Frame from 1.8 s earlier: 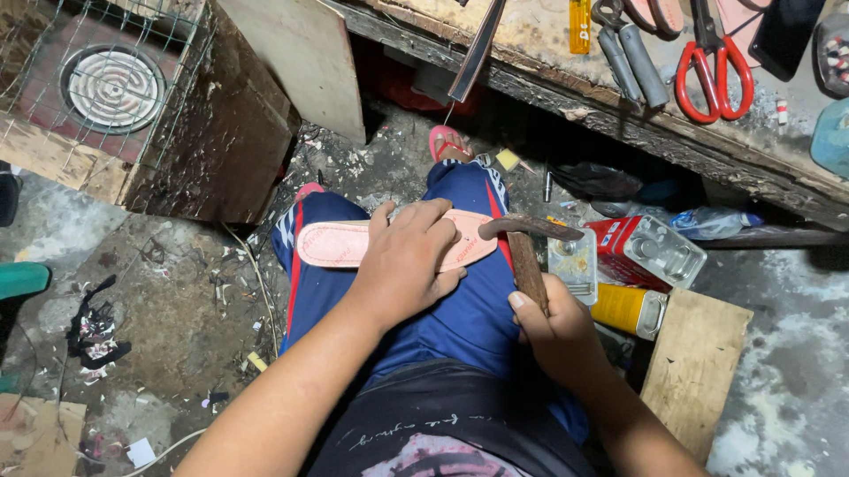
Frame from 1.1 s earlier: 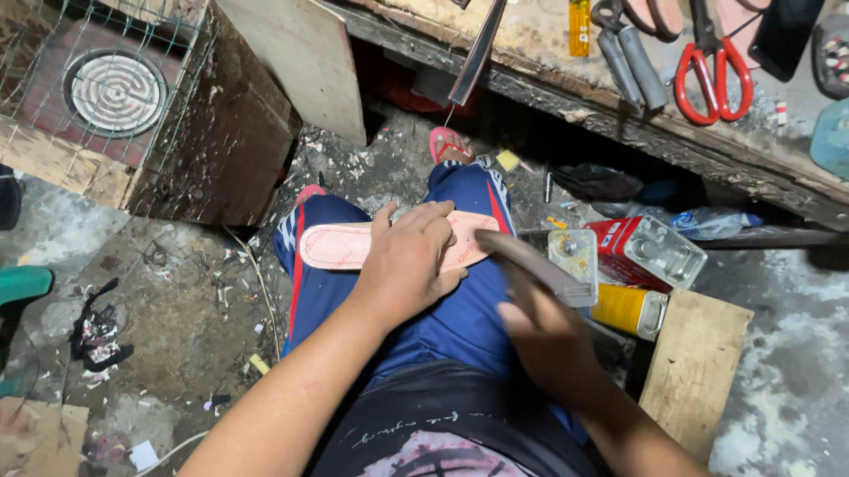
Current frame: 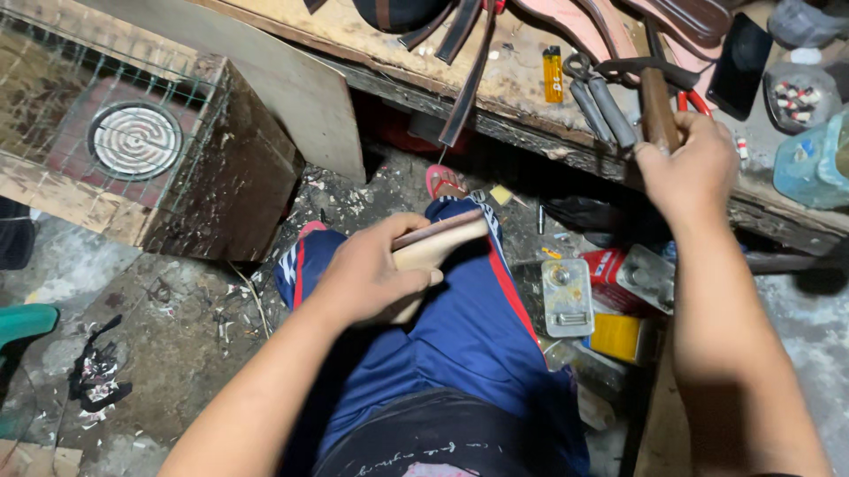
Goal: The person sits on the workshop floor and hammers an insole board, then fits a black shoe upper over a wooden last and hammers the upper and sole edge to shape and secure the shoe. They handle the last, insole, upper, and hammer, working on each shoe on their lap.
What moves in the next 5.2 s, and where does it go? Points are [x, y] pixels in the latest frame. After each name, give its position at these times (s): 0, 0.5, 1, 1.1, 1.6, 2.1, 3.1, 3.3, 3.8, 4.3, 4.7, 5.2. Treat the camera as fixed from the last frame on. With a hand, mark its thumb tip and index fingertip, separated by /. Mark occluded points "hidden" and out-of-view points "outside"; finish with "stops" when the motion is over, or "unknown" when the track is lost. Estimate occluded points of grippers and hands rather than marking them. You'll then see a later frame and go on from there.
wooden-handled cobbler's hammer: [658, 113] [659, 104] [659, 104] [659, 104] [659, 104] [659, 104] [668, 92] [681, 85] [546, 245] [397, 292] [383, 302] [384, 302]
wooden shoe last with pink insole: [424, 258] [427, 327] [438, 324] [448, 312] [393, 268] [393, 255] [403, 269] [403, 278] [400, 263] [248, 261] [245, 263] [243, 269]
left hand: [429, 284]/[423, 231] [418, 316]/[448, 287] [416, 334]/[434, 284] [422, 360]/[437, 323] [266, 304]/[318, 268] [285, 290]/[327, 248] [359, 314]/[340, 262] [354, 304]/[343, 278] [417, 259]/[415, 211] [270, 261]/[208, 241] [270, 264]/[215, 247] [269, 270]/[233, 250]
right hand: [644, 152]/[679, 126] [527, 232]/[519, 206] [479, 271]/[469, 254] [490, 262]/[482, 246] [491, 244]/[465, 235] [494, 246]/[464, 244] [658, 131]/[695, 106] [684, 130]/[695, 112] [544, 273]/[537, 261] [427, 318]/[424, 266] [408, 329]/[394, 278] [414, 325]/[396, 289]

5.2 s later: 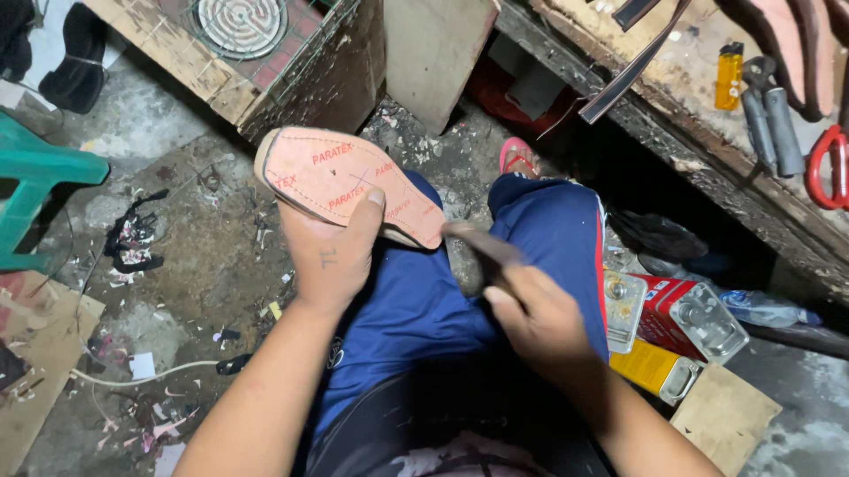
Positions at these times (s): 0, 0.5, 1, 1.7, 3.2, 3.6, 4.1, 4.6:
wooden-handled cobbler's hammer: [494, 265] [491, 260] [498, 268] [490, 269] [713, 160] [844, 106] [823, 112] [824, 131]
wooden shoe last with pink insole: [350, 186] [346, 187] [352, 169] [355, 168] [369, 215] [375, 301] [422, 330] [466, 322]
left hand: [375, 195]/[345, 163] [366, 196]/[333, 164] [370, 179]/[336, 137] [373, 182]/[340, 134] [320, 176]/[342, 147] [358, 212]/[438, 231] [461, 272]/[501, 311] [434, 250]/[481, 281]
right hand: [494, 295]/[485, 254] [493, 290]/[502, 243] [491, 299]/[495, 261] [489, 307]/[487, 269] [680, 207]/[733, 152] [791, 126]/[811, 102] [780, 149]/[826, 126] [545, 289]/[545, 247]

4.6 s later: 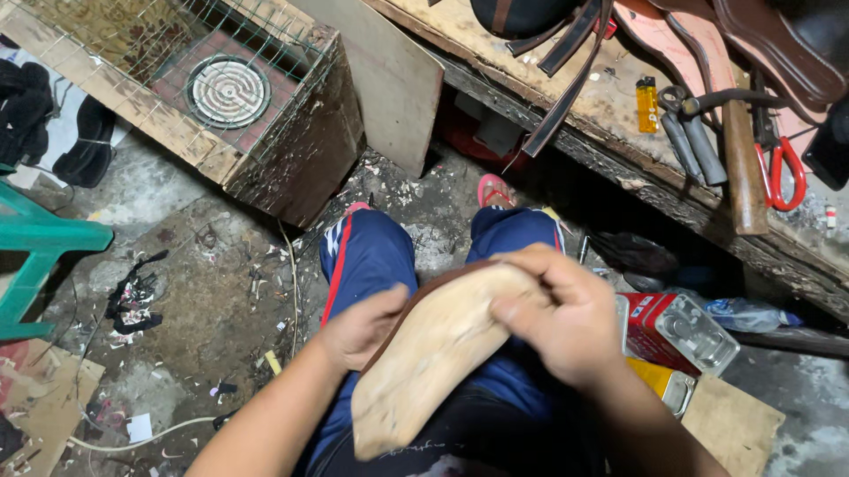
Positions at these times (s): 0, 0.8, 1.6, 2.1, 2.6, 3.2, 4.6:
wooden shoe last with pink insole: [438, 347] [460, 253] [435, 287] stops
black shoe upper with brown trim: hidden hidden outside outside outside outside [466, 176]
left hand: [407, 282]/[455, 309] [426, 294]/[410, 223] [361, 286]/[361, 261] [342, 287]/[355, 261] [317, 251]/[332, 233] [509, 52]/outside [400, 225]/[346, 158]
right hand: [502, 307]/[498, 269] [542, 240]/[515, 234] [531, 202]/[535, 182] outside outside outside [586, 197]/[553, 177]

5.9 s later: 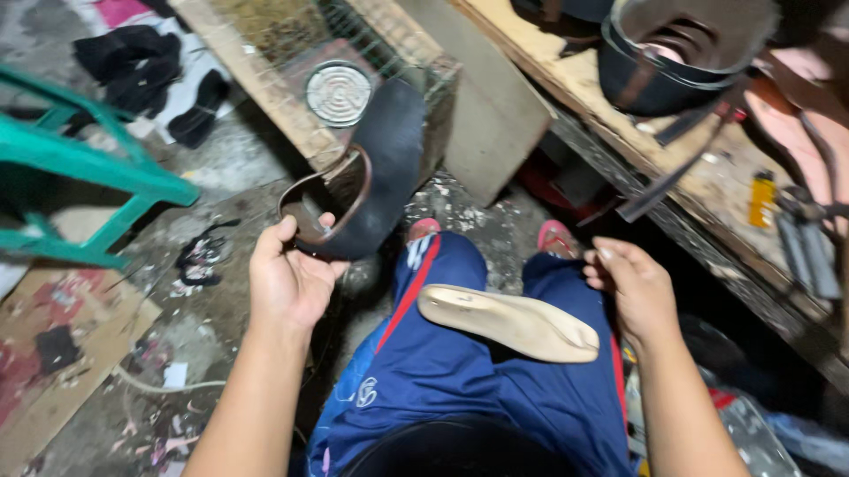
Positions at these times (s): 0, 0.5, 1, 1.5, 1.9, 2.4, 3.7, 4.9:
black shoe upper with brown trim: [365, 179] [235, 196] [326, 123] [328, 124] [320, 125] [313, 109] [311, 117] [502, 283]
left hand: [289, 223]/[308, 210] [225, 215]/[218, 217] [303, 145]/[300, 141] [309, 150]/[302, 140] [304, 150]/[288, 145] [301, 143]/[288, 137] [289, 151]/[282, 150] [418, 347]/[395, 254]
right hand: [606, 252]/[596, 243] [605, 261]/[602, 253] [591, 271]/[592, 265] [590, 274]/[591, 267] [590, 272]/[591, 265] [591, 273]/[592, 266] [590, 270]/[592, 263] [635, 335]/[647, 274]

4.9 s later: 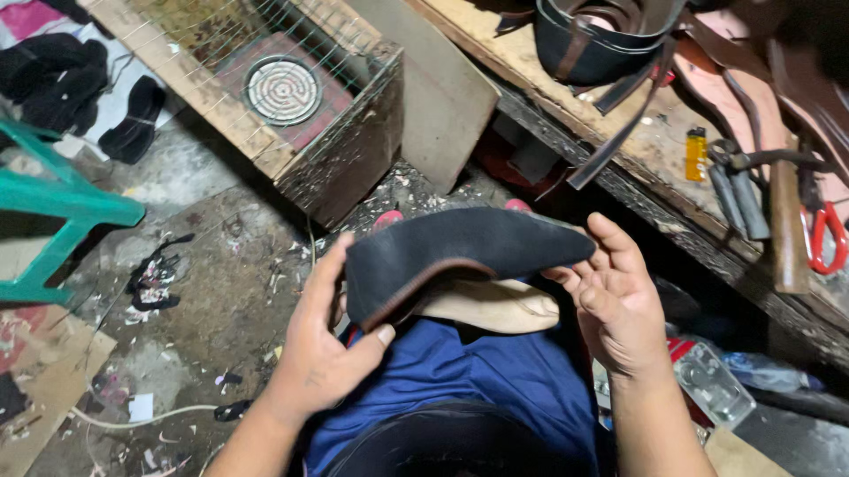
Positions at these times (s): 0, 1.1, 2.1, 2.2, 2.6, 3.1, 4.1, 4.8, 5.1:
wooden shoe last with pink insole: [478, 305] [478, 305] [485, 295] [486, 290] [486, 291] [485, 293] [490, 295] [498, 358] [497, 358]
black shoe upper with brown trim: [458, 258] [503, 289] [505, 294] [505, 292] [500, 295] [500, 296] [505, 294] [498, 312] [497, 309]
left hand: [381, 332]/[347, 242] [386, 256]/[381, 247] [396, 276]/[409, 265] [406, 271]/[416, 258] [412, 266]/[426, 263] [410, 269]/[425, 263] [410, 285]/[421, 265] [521, 264]/[517, 248] [522, 257]/[516, 257]
right hand: [587, 292]/[593, 233] [591, 279]/[587, 279] [587, 298]/[590, 298] [588, 297]/[594, 298] [585, 304]/[591, 302] [584, 306]/[590, 304] [595, 291]/[599, 293] [521, 222]/[523, 217] [514, 228]/[516, 224]

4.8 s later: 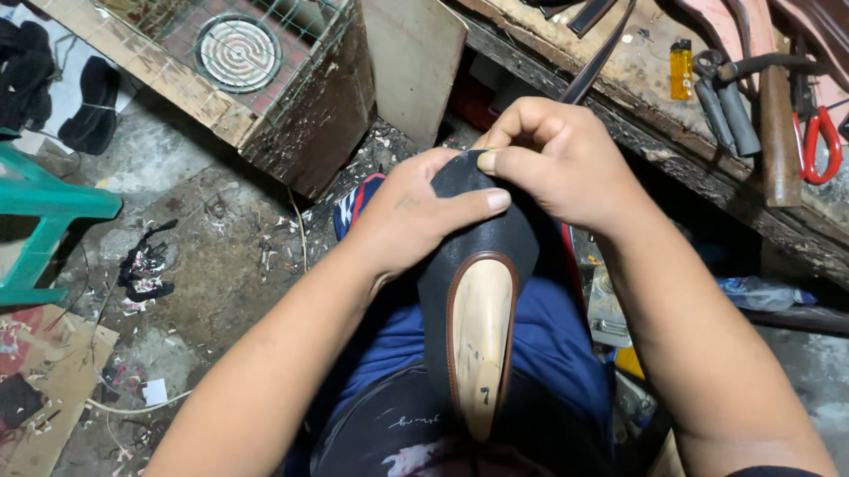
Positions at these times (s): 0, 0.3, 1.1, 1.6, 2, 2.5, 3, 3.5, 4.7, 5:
wooden shoe last with pink insole: [480, 305] [479, 304] [395, 209] [393, 219] [393, 223] [399, 216] [399, 219] [385, 216] [490, 229] [488, 259]
black shoe upper with brown trim: [478, 258] [476, 255] [405, 208] [404, 222] [406, 228] [407, 216] [407, 218] [397, 215] [502, 197] [488, 246]
left hand: [495, 205]/[492, 189] [496, 196]/[490, 199] [341, 142]/[360, 146] [345, 159]/[366, 165] [356, 167]/[375, 167] [340, 166]/[361, 165] [337, 167]/[359, 165] [317, 168]/[341, 164] [490, 257]/[438, 167] [501, 235]/[493, 205]
right hand: [492, 160]/[495, 154] [487, 167]/[489, 164] [475, 274]/[468, 281] [462, 293]/[470, 292] [457, 304]/[468, 300] [423, 276]/[452, 232] [440, 302]/[474, 245] [474, 266]/[466, 253] [526, 219]/[564, 149] [521, 188]/[510, 178]

